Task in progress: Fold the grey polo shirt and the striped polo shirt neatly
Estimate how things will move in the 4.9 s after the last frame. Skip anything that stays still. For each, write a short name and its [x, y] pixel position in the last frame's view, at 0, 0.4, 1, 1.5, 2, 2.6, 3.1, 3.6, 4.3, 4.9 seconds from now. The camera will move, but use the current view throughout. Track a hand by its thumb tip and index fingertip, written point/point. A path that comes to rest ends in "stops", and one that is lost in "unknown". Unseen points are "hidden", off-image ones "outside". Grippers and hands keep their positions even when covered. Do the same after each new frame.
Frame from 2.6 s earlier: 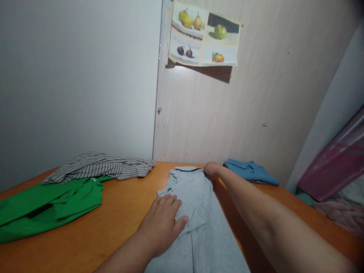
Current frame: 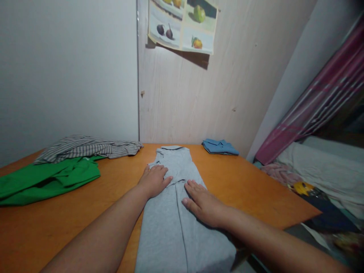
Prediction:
grey polo shirt: [173, 206] [173, 202] [183, 199] [180, 202] [177, 204] [176, 203] [185, 210] [195, 252] [182, 231] outside
left hand: [172, 177]/[169, 172] [171, 177]/[168, 177] [191, 243]/[193, 236] [193, 261]/[192, 249] [185, 264]/[187, 257] [181, 267]/[185, 254] outside/[187, 256] outside outside unknown
right hand: [184, 203]/[185, 186] [185, 219]/[184, 197] [195, 193]/[189, 184] [192, 198]/[184, 194] [186, 211]/[183, 200] [183, 223]/[181, 200] [193, 247]/[188, 218] outside outside outside

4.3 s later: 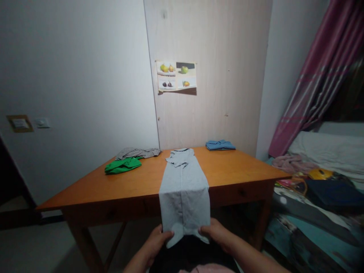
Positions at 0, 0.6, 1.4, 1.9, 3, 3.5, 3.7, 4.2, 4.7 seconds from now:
grey polo shirt: [184, 186] [185, 200] [182, 176] [183, 176] [183, 173] [183, 167] stops
left hand: [175, 232]/[175, 227] [171, 237]/[181, 245] [156, 170]/[157, 175] [167, 177]/[166, 177] [161, 197]/[169, 187] [165, 185]/[167, 187] [168, 182]/[170, 185] [169, 181]/[168, 185] [168, 184]/[170, 189]
right hand: [201, 231]/[198, 228] [213, 228]/[206, 229] [204, 167]/[202, 170] [204, 172]/[205, 172] [208, 192]/[202, 181] [207, 181]/[209, 182] [206, 176]/[206, 180] [212, 175]/[215, 178] [210, 189]/[207, 178]

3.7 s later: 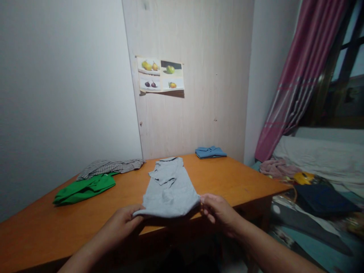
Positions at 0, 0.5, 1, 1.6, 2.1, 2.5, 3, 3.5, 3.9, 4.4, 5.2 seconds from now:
grey polo shirt: [170, 188] [171, 187] [172, 190] [168, 183] stops
left hand: [148, 217]/[151, 220] [149, 216]/[149, 220] [148, 222]/[151, 227] [148, 190]/[154, 193] [151, 171]/[156, 177] [154, 183]/[154, 176] [153, 184]/[153, 174] [151, 182]/[152, 176] [167, 180]/[169, 174] [171, 187]/[171, 180] [171, 187]/[167, 179]
right hand: [201, 200]/[201, 205] [207, 199]/[211, 203] [207, 220]/[202, 202] [198, 183]/[198, 184] [182, 169]/[185, 171] [186, 175]/[182, 171] [185, 173]/[186, 166] [188, 170]/[188, 166] [174, 179]/[172, 172] unknown

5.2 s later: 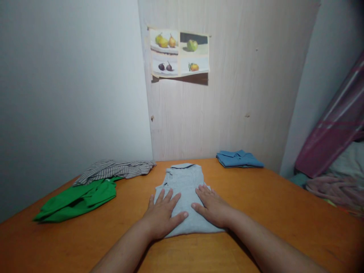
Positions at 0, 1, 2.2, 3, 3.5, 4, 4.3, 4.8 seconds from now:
grey polo shirt: [185, 200] [185, 200] [185, 201] [186, 201] [185, 198] [187, 207] stops
left hand: [187, 214]/[180, 195] [180, 209]/[171, 192] [168, 172]/[165, 177] unknown
right hand: [192, 205]/[197, 190] [194, 205]/[197, 189] [205, 167]/[207, 171] [196, 172]/[197, 170] [199, 162]/[199, 161] [213, 205]/[212, 205] [222, 214]/[216, 214] [225, 196]/[225, 203]

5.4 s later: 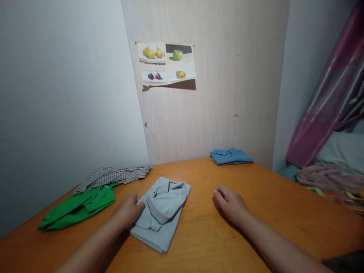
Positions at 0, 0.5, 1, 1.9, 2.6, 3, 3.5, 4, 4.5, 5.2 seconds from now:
grey polo shirt: [162, 210] [183, 213] [187, 216] stops
left hand: [144, 202]/[139, 204] [197, 243]/[190, 235] [161, 186]/[157, 190] [165, 201]/[168, 197] [164, 193]/[164, 187] [169, 209]/[176, 198] [170, 208]/[175, 202] [172, 210]/[171, 208] [171, 208]/[179, 205] [170, 204]/[176, 203]
right hand: [216, 192]/[217, 198] [217, 191]/[217, 196] [215, 193]/[215, 198] [211, 198]/[210, 199] [206, 199]/[207, 198] [206, 195]/[205, 195] [197, 207]/[187, 203] [195, 209]/[193, 209] [196, 206]/[193, 210] [198, 204]/[197, 209]

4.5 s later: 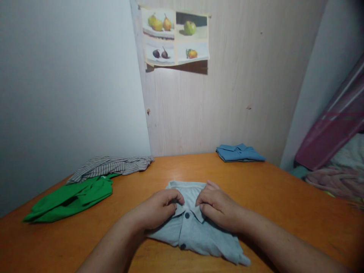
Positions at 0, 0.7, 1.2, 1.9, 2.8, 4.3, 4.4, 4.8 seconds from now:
left hand: [175, 209]/[184, 206] [174, 203]/[180, 203] [185, 209]/[183, 210] [168, 189]/[167, 188] [168, 204]/[168, 197] [179, 190]/[177, 192] [178, 189]/[174, 194] [174, 183]/[170, 187]
right hand: [204, 208]/[200, 212] [206, 206]/[205, 211] [199, 211]/[200, 213] [215, 182]/[213, 181] [207, 199]/[212, 199] [215, 200]/[217, 197] [213, 195]/[217, 194] [210, 193]/[216, 192]

